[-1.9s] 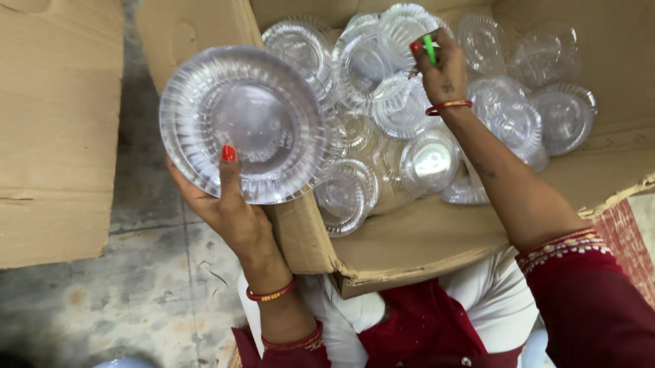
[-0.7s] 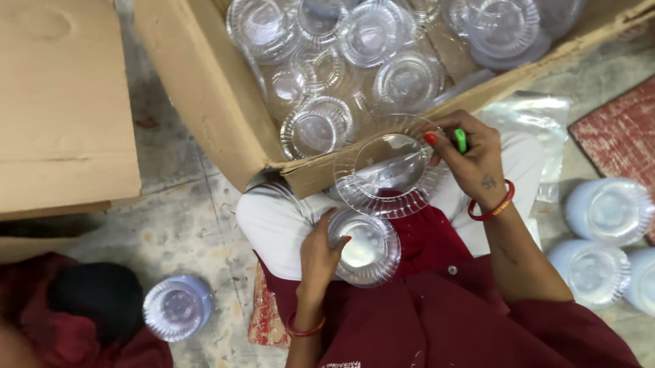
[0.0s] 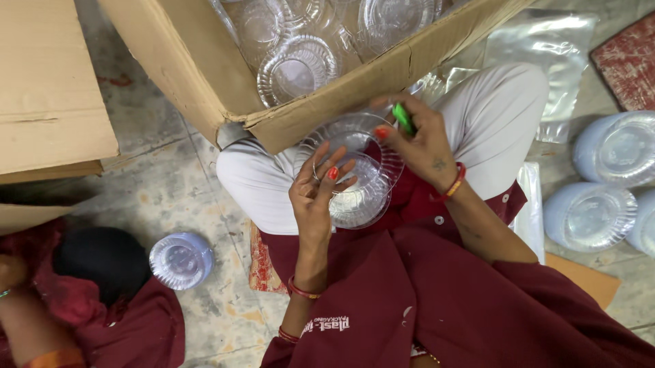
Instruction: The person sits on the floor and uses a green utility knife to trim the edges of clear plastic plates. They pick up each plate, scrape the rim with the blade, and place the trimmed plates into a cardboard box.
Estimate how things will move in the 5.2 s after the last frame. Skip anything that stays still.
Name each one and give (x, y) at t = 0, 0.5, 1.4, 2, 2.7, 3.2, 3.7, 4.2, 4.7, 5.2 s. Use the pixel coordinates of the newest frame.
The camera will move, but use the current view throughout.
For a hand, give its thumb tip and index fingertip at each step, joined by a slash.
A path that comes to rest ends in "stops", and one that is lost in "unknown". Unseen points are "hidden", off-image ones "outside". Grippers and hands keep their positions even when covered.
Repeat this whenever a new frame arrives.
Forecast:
green utility knife: (403, 119) (390, 157) (387, 149) (380, 151) (394, 146) (391, 154) (393, 151) (382, 164) (417, 140) (406, 152)
clear plastic plate: (349, 164) (355, 136) (349, 172) (356, 159) (360, 152) (359, 150) (363, 147) (361, 152) (343, 142) (351, 161)
left hand: (332, 169)/(323, 142) (327, 176)/(324, 156) (346, 186)/(348, 179) (331, 184)/(342, 173) (342, 169)/(352, 154) (341, 167)/(351, 149) (352, 167)/(353, 147) (348, 165)/(347, 143) (328, 161)/(319, 137) (337, 174)/(337, 158)
right hand: (390, 117)/(381, 108) (399, 129)/(380, 150) (395, 183)/(373, 156) (368, 187)/(370, 158) (373, 192)/(384, 122) (374, 180)/(380, 146) (368, 204)/(386, 145) (368, 187)/(382, 167) (432, 112)/(407, 123) (417, 128)/(396, 142)

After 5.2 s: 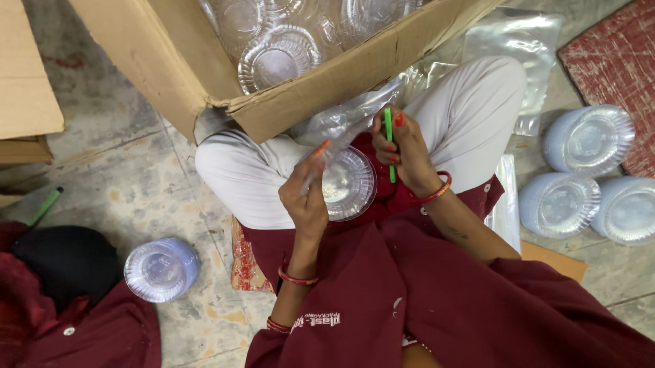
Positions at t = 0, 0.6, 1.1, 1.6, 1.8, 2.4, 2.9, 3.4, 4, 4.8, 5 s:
green utility knife: (390, 141) (383, 141) (379, 141) (379, 136) (384, 138) (376, 135) (385, 145) (382, 145) (434, 110) outside outside
clear plastic plate: (336, 150) (349, 171) (354, 177) (353, 171) (356, 172) (345, 162) (343, 157) (340, 159) (346, 170) (338, 179) (338, 179)
left hand: (321, 163)/(321, 147) (346, 185)/(348, 185) (350, 190)/(349, 192) (349, 187)/(346, 187) (350, 188)/(346, 187) (340, 177)/(343, 176) (339, 176)/(342, 176) (336, 174)/(339, 174) (323, 168)/(295, 137) (315, 67)/(298, 66) (318, 81)/(302, 81)
right hand: (400, 116)/(379, 132) (412, 167)/(374, 150) (396, 149)/(371, 154) (413, 169)/(371, 149) (396, 169)/(375, 150) (383, 164)/(366, 141) (395, 159)/(374, 151) (389, 173)/(376, 151) (458, 93)/(426, 103) outside outside

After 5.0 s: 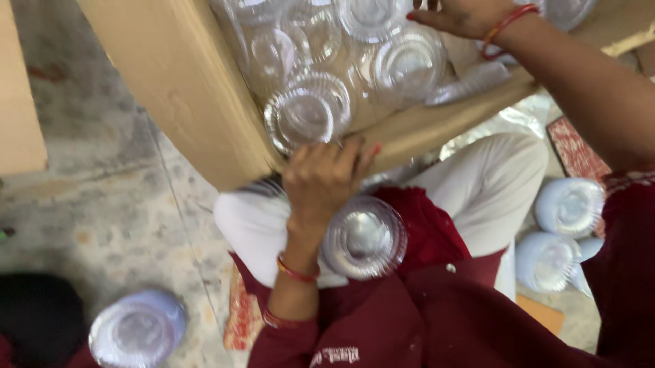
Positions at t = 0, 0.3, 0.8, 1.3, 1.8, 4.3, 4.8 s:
green utility knife: (433, 34) (407, 16) outside (510, 133) (483, 171) hidden hidden
clear plastic plate: (372, 10) (372, 10) (375, 1) (403, 163) (373, 180) (272, 44) (227, 38)
left hand: (377, 148)/(356, 144) (375, 153)/(357, 149) (366, 153)/(355, 136) (390, 207)/(352, 132) (345, 192)/(334, 157) (254, 76)/(170, 38) (221, 81)/(188, 47)
right hand: (406, 19)/(416, 10) (371, 58)/outside outside (470, 119)/(467, 111) (502, 153)/(470, 132) unknown

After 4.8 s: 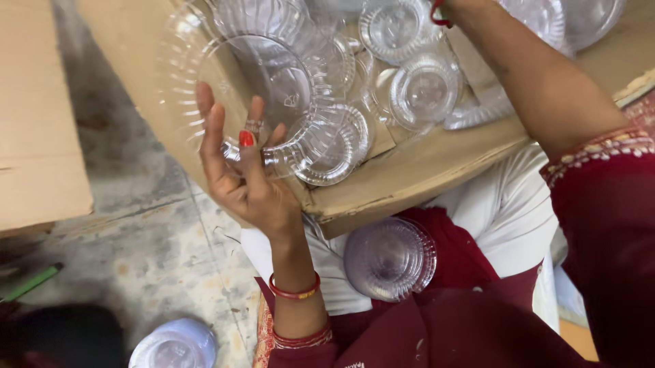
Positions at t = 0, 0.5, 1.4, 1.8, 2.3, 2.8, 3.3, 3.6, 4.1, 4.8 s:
green utility knife: hidden (582, 138) (427, 276) (433, 269) (471, 222) (449, 274) (488, 217) (480, 228) (487, 215) (507, 222)
clear plastic plate: (251, 90) (397, 263) hidden hidden hidden hidden hidden hidden hidden hidden
clear plastic plate: hidden (573, 111) (441, 243) (442, 240) (469, 208) (461, 255) (438, 250) (425, 253) (429, 237) (443, 251)
clear plastic plate: hidden hidden hidden hidden hidden hidden hidden hidden (423, 248) (296, 268)
left hand: (247, 131)/(218, 106) (363, 262)/(347, 235) (455, 276)/(444, 245) (457, 276)/(439, 264) (385, 305)/(396, 289) (467, 305)/(432, 231) (397, 268)/(397, 232) (386, 255)/(373, 224) (382, 254)/(386, 232) (279, 272)/(257, 262)

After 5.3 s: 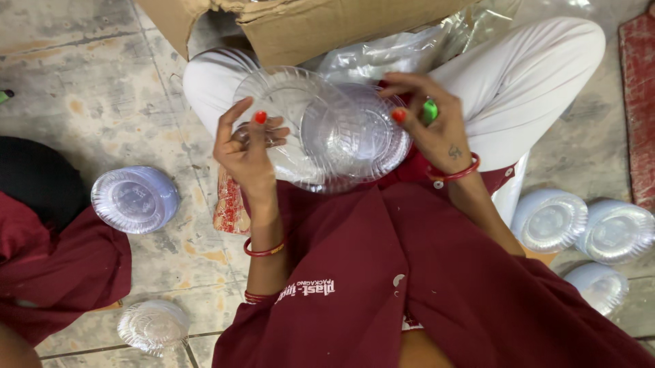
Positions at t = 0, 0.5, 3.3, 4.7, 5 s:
green utility knife: (430, 110) (451, 112) hidden (621, 56) (619, 54)
clear plastic plate: (297, 128) (274, 106) hidden hidden hidden
left hand: (260, 116)/(247, 99) (228, 115)/(232, 107) (385, 96)/(379, 69) (355, 95)/(340, 73) (354, 95)/(341, 73)
right hand: (385, 116)/(386, 79) (410, 109)/(403, 87) unknown

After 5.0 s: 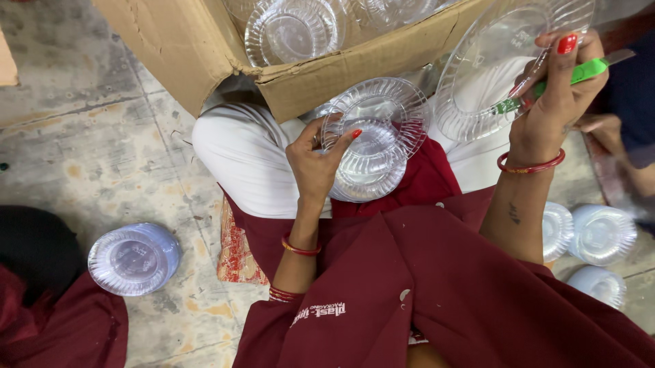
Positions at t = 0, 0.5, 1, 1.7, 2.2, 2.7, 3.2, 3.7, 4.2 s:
green utility knife: (563, 81) (535, 83) (487, 96) outside outside (473, 18) (552, 129) (444, 178) (433, 136)
clear plastic plate: (375, 125) (366, 146) (366, 146) hidden hidden hidden hidden hidden hidden
clear plastic plate: (512, 61) (458, 97) (418, 127) (368, 169) hidden hidden hidden hidden hidden
small bunch of clear plastic plates: hidden hidden hidden outside (416, 7) (437, 38) (473, 91) (365, 133) (376, 139)
left hand: (353, 132)/(339, 115) (339, 132)/(322, 110) (348, 108)/(345, 98) (366, 143)/(368, 131) (371, 148)/(367, 134) (372, 145)/(371, 121) (362, 143)/(356, 114) (329, 151)/(338, 126) (326, 145)/(344, 122)
right hand: (575, 39)/(556, 54) (506, 61)/(501, 73) (448, 95)/(440, 100) outside (408, 5)/outside unknown

